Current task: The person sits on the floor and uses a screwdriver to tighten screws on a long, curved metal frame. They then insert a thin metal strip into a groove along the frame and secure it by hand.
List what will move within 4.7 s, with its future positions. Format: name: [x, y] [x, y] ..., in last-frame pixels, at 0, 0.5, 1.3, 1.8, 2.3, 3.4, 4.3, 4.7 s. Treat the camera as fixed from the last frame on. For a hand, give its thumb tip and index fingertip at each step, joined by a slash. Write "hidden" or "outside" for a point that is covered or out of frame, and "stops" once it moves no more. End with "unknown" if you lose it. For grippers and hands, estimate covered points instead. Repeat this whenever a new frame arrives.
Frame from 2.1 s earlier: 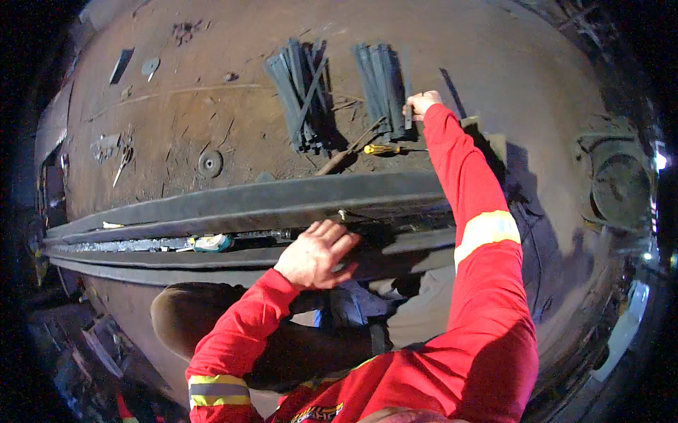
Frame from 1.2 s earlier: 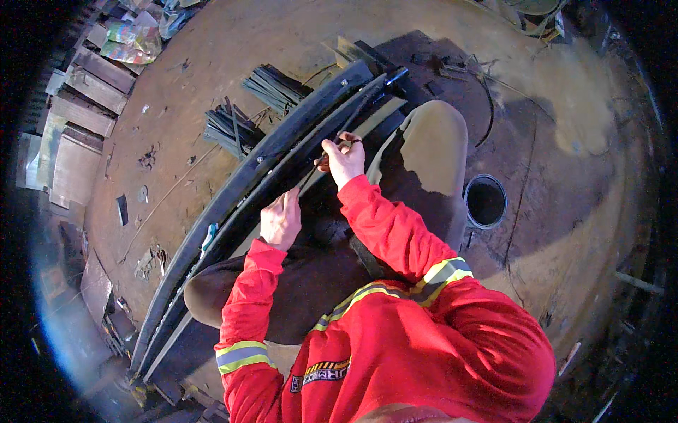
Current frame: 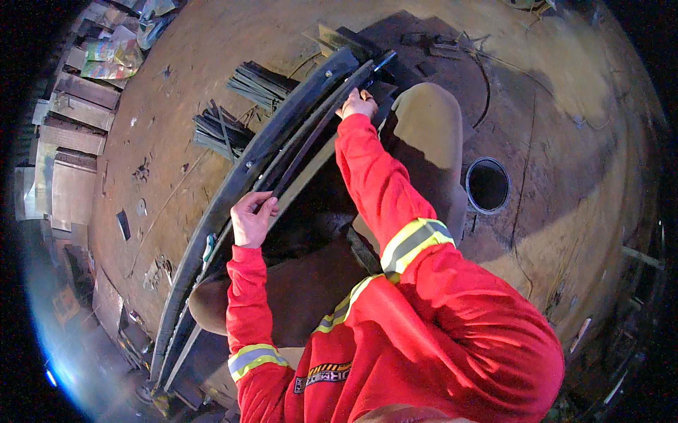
thin dark metal strip: [312, 137] [306, 125] [312, 133] [313, 136] [304, 142] [299, 154] [302, 144] [300, 146]
left hand: [269, 203]/[269, 198] [268, 200]/[267, 195] [272, 198]/[270, 193] [273, 194]/[270, 190] [266, 197]/[264, 196] [266, 197]/[263, 199] [261, 191]/[256, 179] [262, 191]/[256, 180]
right hand: [351, 91]/[349, 91] [361, 87]/[361, 90] [331, 99]/[346, 92] [330, 105]/[347, 96] [326, 105]/[339, 94] [305, 131]/[321, 118] [303, 141]/[310, 131] [309, 139]/[317, 131]

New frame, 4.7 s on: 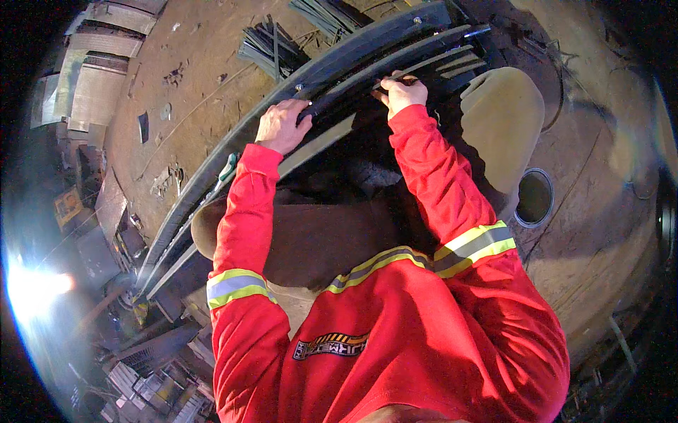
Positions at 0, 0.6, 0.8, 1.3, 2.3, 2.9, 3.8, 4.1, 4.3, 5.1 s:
thin dark metal strip: [367, 84] [367, 83] [367, 82] [367, 84] [364, 82] [361, 80] [396, 66] [391, 64] [391, 65] hidden
left hand: [309, 118]/[306, 105] [308, 119]/[306, 106] [307, 119]/[306, 105] [308, 119]/[305, 104] [307, 118]/[305, 104] [309, 116]/[304, 100] [429, 40]/[412, 29] [423, 40]/[415, 28] [426, 46]/[419, 33] [423, 50]/[418, 33]
right hand: [378, 80]/[390, 74] [370, 81]/[383, 78] [371, 80]/[384, 78] [374, 85]/[385, 80] [372, 82]/[384, 75] [366, 78]/[375, 76] [370, 72]/[374, 71] [368, 73]/[371, 74] [372, 71]/[368, 75] [376, 77]/[367, 78]

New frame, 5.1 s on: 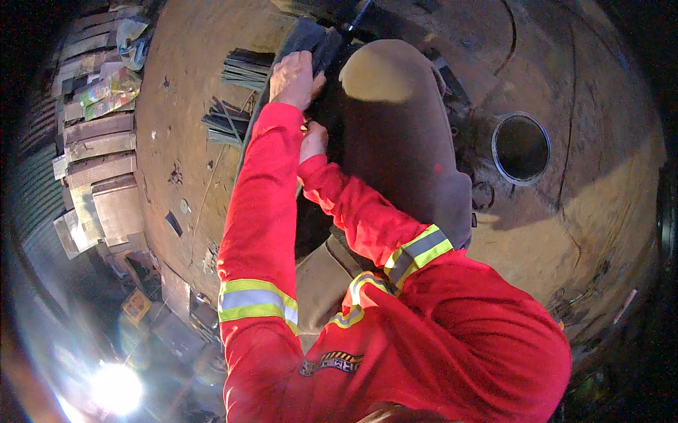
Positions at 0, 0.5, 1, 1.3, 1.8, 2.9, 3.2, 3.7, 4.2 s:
left hand: [322, 72]/[306, 60] [323, 76]/[307, 59] [321, 74]/[307, 59] [321, 73]/[307, 57] [311, 69]/[295, 57] [272, 193]/[261, 179] stops
right hand: [300, 124]/[295, 127] [292, 129]/[297, 130] [293, 127]/[294, 126] [287, 131]/[295, 126] [283, 145]/[282, 137] [284, 162]/[302, 108] [286, 180]/[278, 121] [283, 179]/[267, 138] [283, 177]/[268, 130]

